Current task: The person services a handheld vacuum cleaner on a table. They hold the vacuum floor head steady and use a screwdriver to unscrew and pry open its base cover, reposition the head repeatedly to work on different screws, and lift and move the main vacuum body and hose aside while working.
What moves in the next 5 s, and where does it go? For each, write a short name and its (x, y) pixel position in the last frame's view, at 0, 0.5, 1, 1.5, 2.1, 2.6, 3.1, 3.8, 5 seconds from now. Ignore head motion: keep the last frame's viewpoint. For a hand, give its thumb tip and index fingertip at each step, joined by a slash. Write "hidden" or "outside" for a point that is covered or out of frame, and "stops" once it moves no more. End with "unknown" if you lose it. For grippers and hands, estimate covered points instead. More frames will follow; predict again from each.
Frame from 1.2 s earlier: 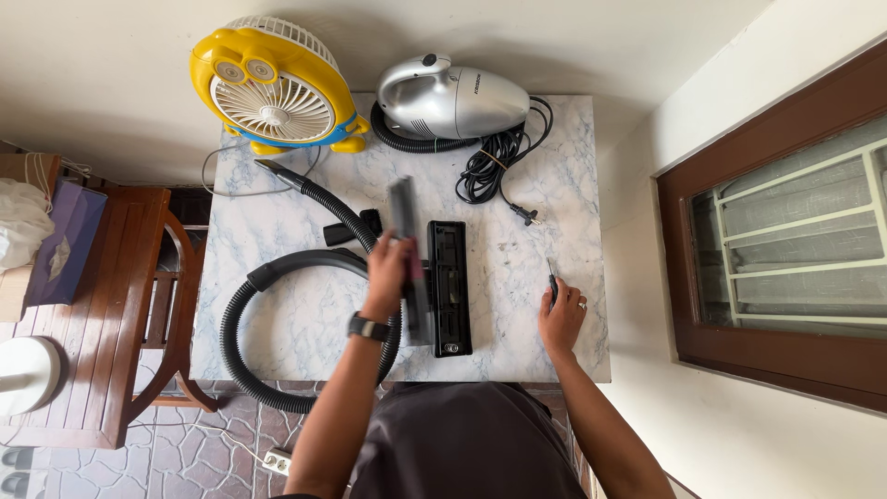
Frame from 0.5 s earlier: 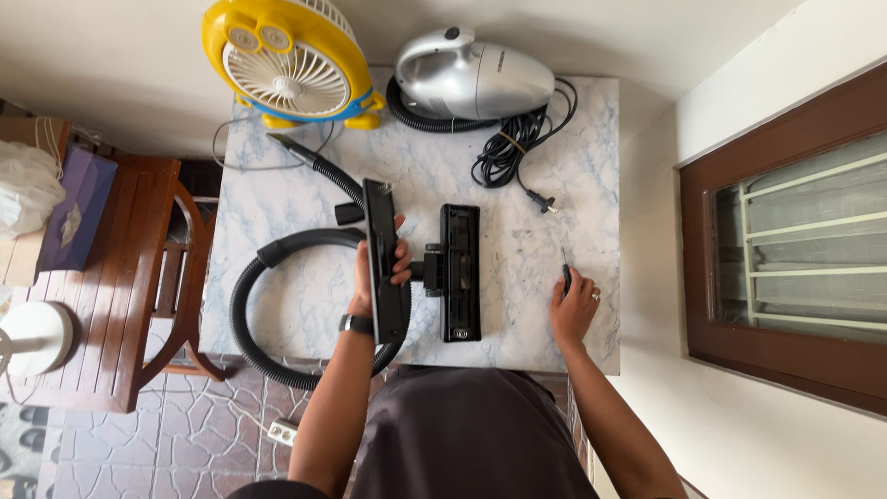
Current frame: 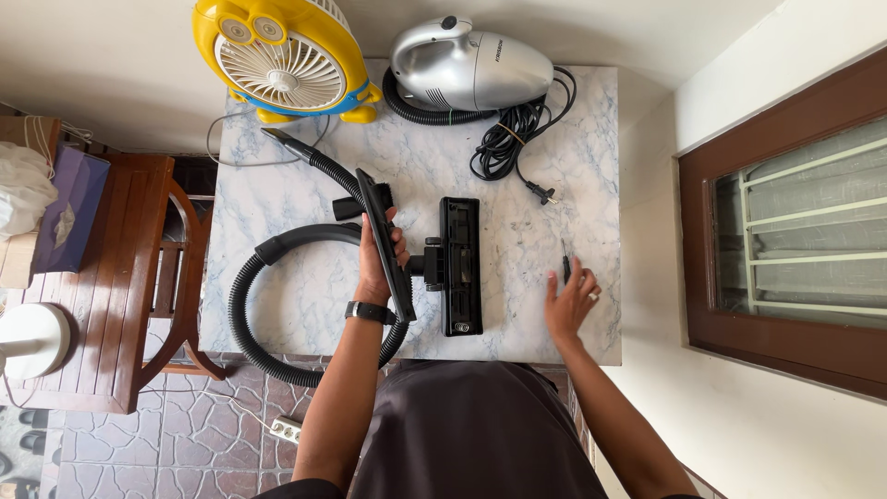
black floor head base cover plate: (385, 245) (402, 250) (407, 253) (455, 267) (455, 267) (454, 267) (457, 267) (458, 268) (472, 270)
small black-handled screwdriver: (565, 265) (536, 252) (525, 235) stops
left hand: (363, 215)/(395, 210) (385, 220)/(409, 222) (393, 222)/(417, 227) (455, 238)/(444, 231) (454, 242)/(440, 229) (457, 242)/(441, 235) (453, 249)/(443, 231) (457, 273)/(456, 230) (475, 268)/(471, 240)
right hand: (549, 271)/(571, 256) (460, 336)/(461, 325) (520, 259)/(525, 234) (516, 252)/(522, 230) (512, 254)/(517, 230) (511, 256)/(519, 231) (458, 296)/(471, 260) (456, 302)/(466, 262) (466, 346)/(491, 312)

